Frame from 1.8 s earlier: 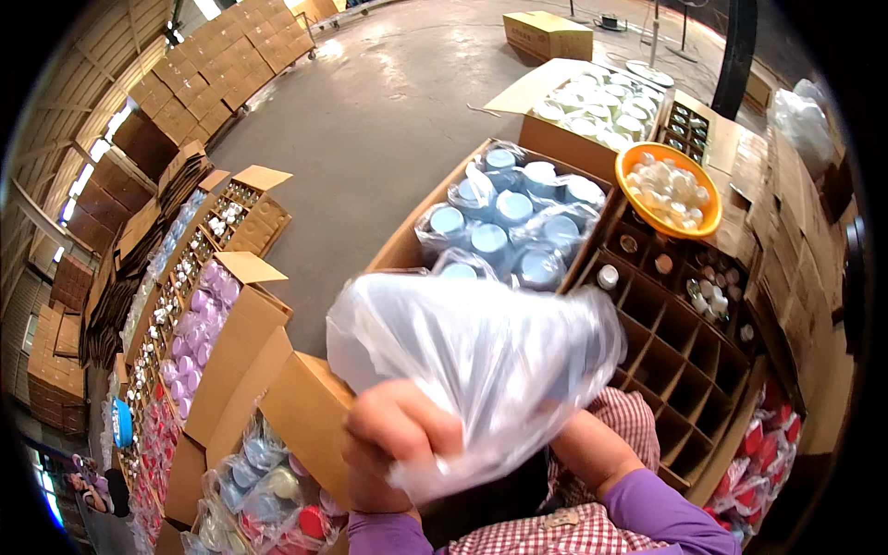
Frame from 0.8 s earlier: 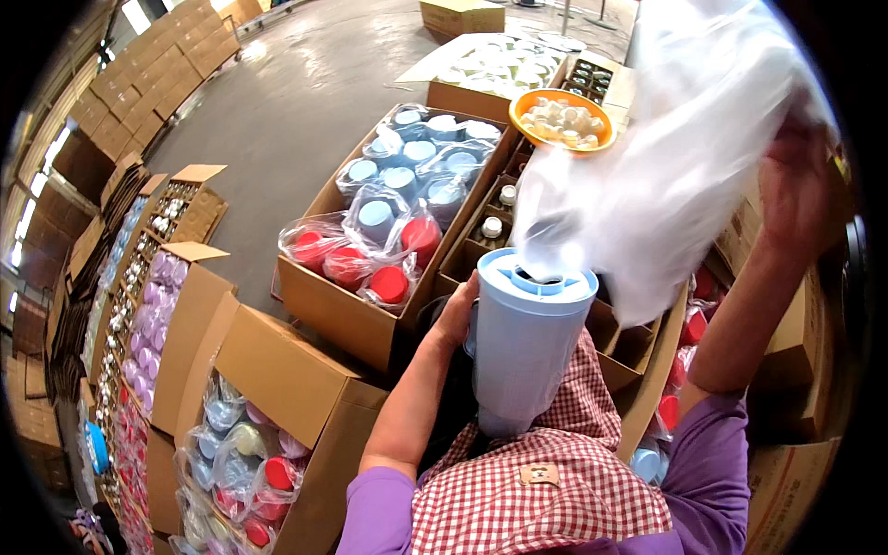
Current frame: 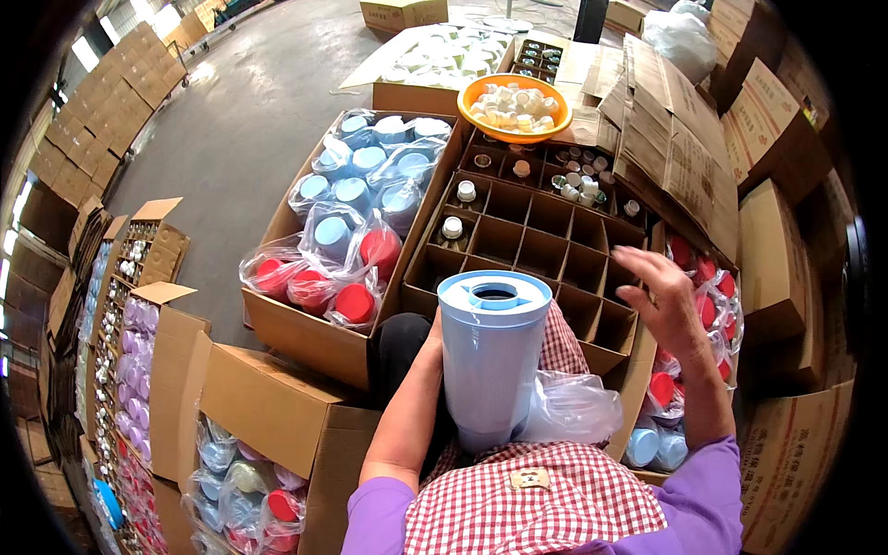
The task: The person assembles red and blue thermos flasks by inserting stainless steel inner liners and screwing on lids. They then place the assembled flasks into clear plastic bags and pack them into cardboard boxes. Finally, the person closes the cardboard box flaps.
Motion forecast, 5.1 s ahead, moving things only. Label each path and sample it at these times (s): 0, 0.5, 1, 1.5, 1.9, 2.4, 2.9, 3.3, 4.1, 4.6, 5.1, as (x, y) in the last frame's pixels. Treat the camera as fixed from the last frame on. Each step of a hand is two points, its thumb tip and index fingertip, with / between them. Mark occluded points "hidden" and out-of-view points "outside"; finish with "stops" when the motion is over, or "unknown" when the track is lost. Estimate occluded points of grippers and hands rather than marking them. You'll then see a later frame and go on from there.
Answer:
blue thermos flask body: (491, 364) (461, 367) (451, 353) (451, 353) (451, 353) (451, 353) (451, 353) (451, 353) (494, 367) (484, 364) (484, 358)
round blue screw-on base lid: (494, 294) (436, 294) (430, 268) (372, 210) (361, 229) (305, 254) (332, 249) (379, 218) (480, 275) (469, 269) (477, 265)
shiny silver inner liner: (452, 230) (452, 230) (452, 230) (456, 238) (437, 198) (440, 217) (475, 305) (487, 320) hidden hidden hidden
left hand: (477, 293)/(495, 294) (363, 235)/(425, 211) (329, 318)/(374, 280) (312, 205)/(340, 197) (371, 230)/(395, 230) (343, 211)/(394, 192) (376, 233)/(423, 241) (337, 231)/(337, 213) (510, 326)/(491, 288) (455, 310)/(457, 289) (428, 286)/(462, 279)
right hand: (617, 319)/(615, 279) (477, 330)/(429, 268) (479, 249)/(466, 233) (460, 244)/(452, 228) (446, 207)/(428, 180) (494, 202)/(457, 141) (476, 320)/(452, 271) (518, 332)/(468, 300) (503, 239)/(488, 255) (533, 245)/(488, 247) (552, 183)/(510, 219)

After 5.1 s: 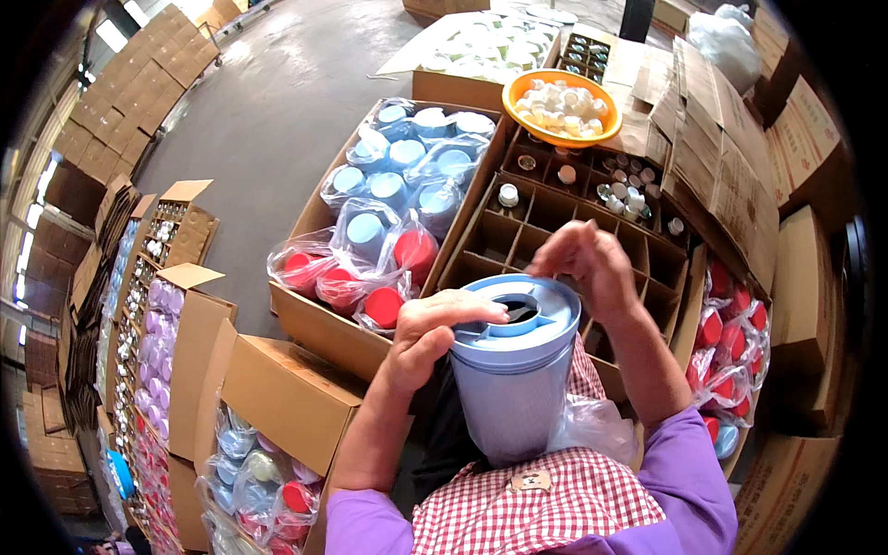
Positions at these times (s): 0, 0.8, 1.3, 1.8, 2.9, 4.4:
blue thermos flask body: (511, 391) (525, 405) (525, 408) (520, 409) (502, 400) (505, 404)
round blue screw-on base lid: (513, 312) (537, 321) (529, 331) (513, 335) (496, 332) (498, 334)
left hand: (459, 337)/(496, 321) (508, 347)/(528, 331) (508, 357)/(525, 340) (519, 415)/(521, 343) (479, 370)/(490, 353) (467, 382)/(495, 355)
right hand: (604, 225)/(552, 257) (623, 157)/(631, 217) (550, 228)/(574, 285) (534, 335)/(531, 342) (566, 317)/(524, 320) (576, 348)/(524, 336)

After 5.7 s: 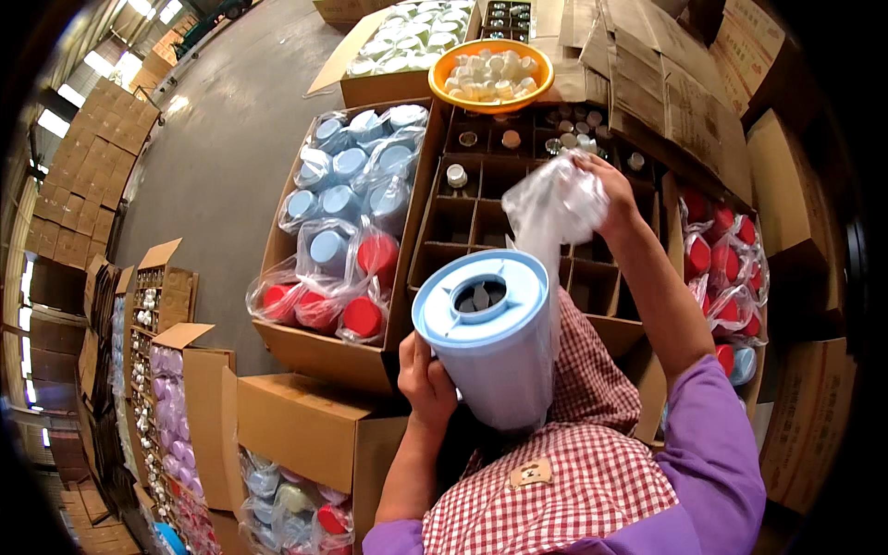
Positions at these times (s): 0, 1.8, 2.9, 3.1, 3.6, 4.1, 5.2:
blue thermos flask body: (499, 368) (467, 362) stops
clear plastic bag: (555, 208) (389, 225) (338, 225) (329, 228) (339, 245) (351, 252) (362, 262)
round blue screw-on base lid: (480, 297) (428, 291) stops
left hand: (430, 356)/(425, 324) (376, 243)/(356, 228) (370, 253)/(328, 230) (379, 232)/(347, 215) (311, 275)/(294, 270) (374, 300)/(364, 287) (349, 275)/(355, 278)
right hand: (571, 157)/(566, 156) (420, 208)/(415, 211) (381, 181)/(377, 211) (382, 206)/(381, 235) (401, 198)/(398, 222) (403, 192)/(390, 209) (526, 228)/(522, 237)

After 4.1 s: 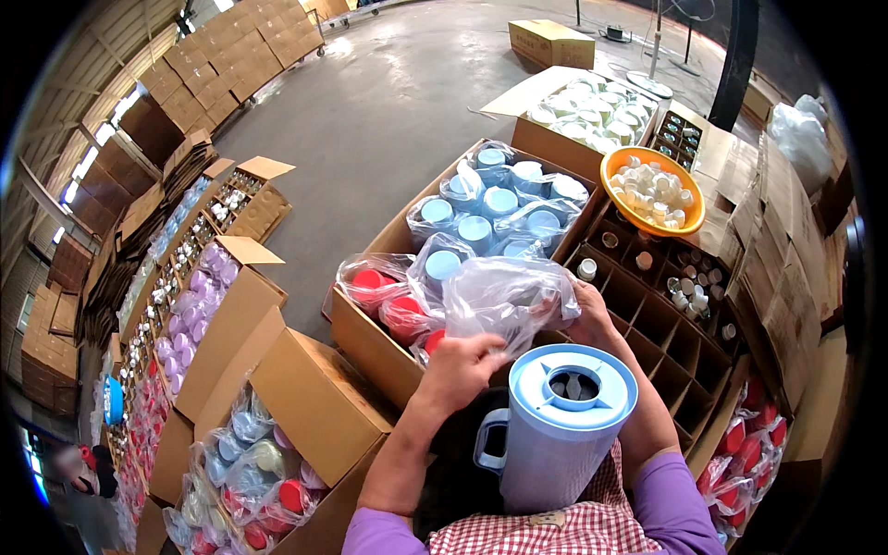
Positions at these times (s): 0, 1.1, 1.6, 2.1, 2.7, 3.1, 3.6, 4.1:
blue thermos flask body: (558, 450) (558, 450) (558, 450) (533, 431) (468, 284) (410, 249) stops
clear plastic bag: (506, 302) (538, 323) (508, 363) (532, 413) (447, 273) (410, 268) (407, 263) (404, 256)
round blue screw-on base lid: (573, 387) (573, 387) (573, 387) (533, 357) hidden hidden hidden hidden
left hand: (493, 351)/(488, 334) (503, 326)/(507, 331) (491, 480)/(501, 472) (479, 436)/(493, 396) (447, 306)/(463, 302) (408, 291)/(417, 288) (398, 304)/(396, 297) (431, 288)/(450, 283)
right hand: (563, 270)/(543, 277) (645, 361)/(637, 366) (606, 444)/(606, 448) (567, 531)/(566, 520) (513, 353)/(519, 351) (418, 238)/(422, 233) (445, 243)/(443, 240) (442, 265)/(440, 259)

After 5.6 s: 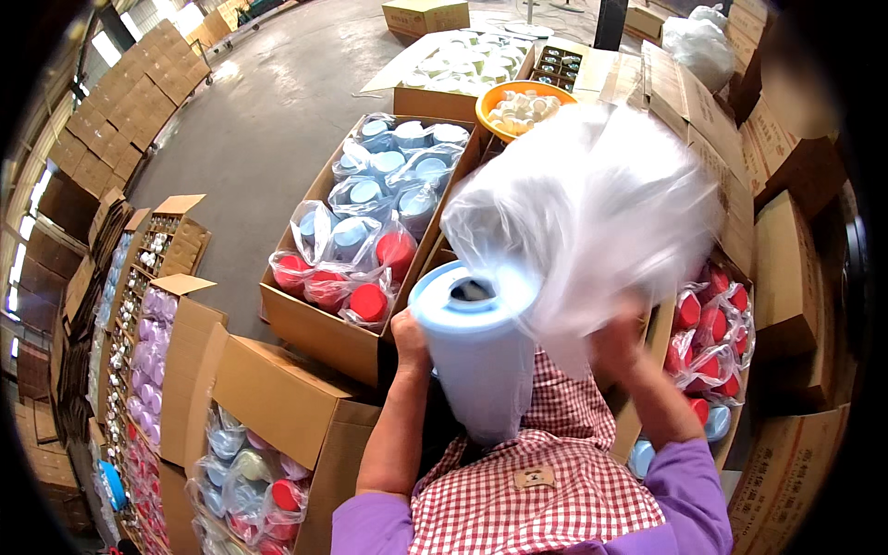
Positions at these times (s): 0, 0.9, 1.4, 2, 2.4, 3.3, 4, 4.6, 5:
blue thermos flask body: (480, 361) (475, 360) (475, 360) (475, 360) (475, 360) (475, 360) (475, 360) (475, 360) (493, 374)
clear plastic bag: (590, 215) (555, 374) stops
round blue screw-on base lid: (473, 294) (490, 285) (469, 281) (456, 265) (457, 255) (373, 210) (350, 263) (452, 268) (482, 287)
shiny silver inner liner: (484, 199) (484, 199) (484, 199) (487, 209) (484, 210) (439, 151) (482, 284) (490, 294) hidden
left hand: (417, 295)/(437, 300) (335, 274)/(408, 212) (408, 294)/(431, 271) (445, 256)/(442, 229) (442, 241)/(438, 220) (398, 190)/(425, 182) (386, 242)/(441, 232) (446, 286)/(416, 246) (503, 308)/(495, 276)
right hand: (600, 296)/(606, 286) (522, 288)/(505, 231) (489, 229)/(482, 216) (484, 216)/(480, 203) (488, 216)/(480, 202) (470, 193)/(439, 165) (489, 299)/(474, 264) (528, 206)/(497, 219) (510, 240)/(503, 258)

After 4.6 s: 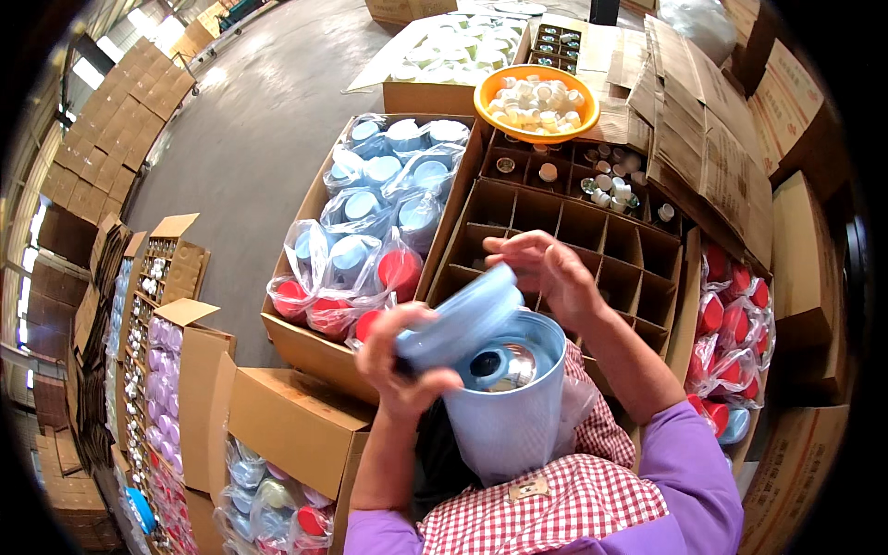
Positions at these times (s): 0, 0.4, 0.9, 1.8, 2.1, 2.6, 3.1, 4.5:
blue thermos flask body: (506, 409) (509, 414) (510, 409) (510, 409) (510, 409) (510, 409) (523, 430) (485, 470)
round blue screw-on base lid: (459, 321) (495, 332) (509, 325) (503, 329) (502, 331) (514, 333) (533, 366) (465, 458)
left hand: (454, 366)/(415, 312) (521, 386)/(511, 347) (515, 382)/(503, 337) (490, 374)/(483, 344) (475, 380)/(470, 349) (509, 388)/(506, 352) (531, 327)/(552, 340) (442, 384)/(455, 383)
right hand: (546, 247)/(509, 260) (526, 283)/(517, 304) (558, 255)/(509, 250) (587, 260)/(521, 243) (591, 271)/(523, 247) (566, 298)/(494, 277) (552, 392)/(524, 397) (496, 455)/(490, 431)

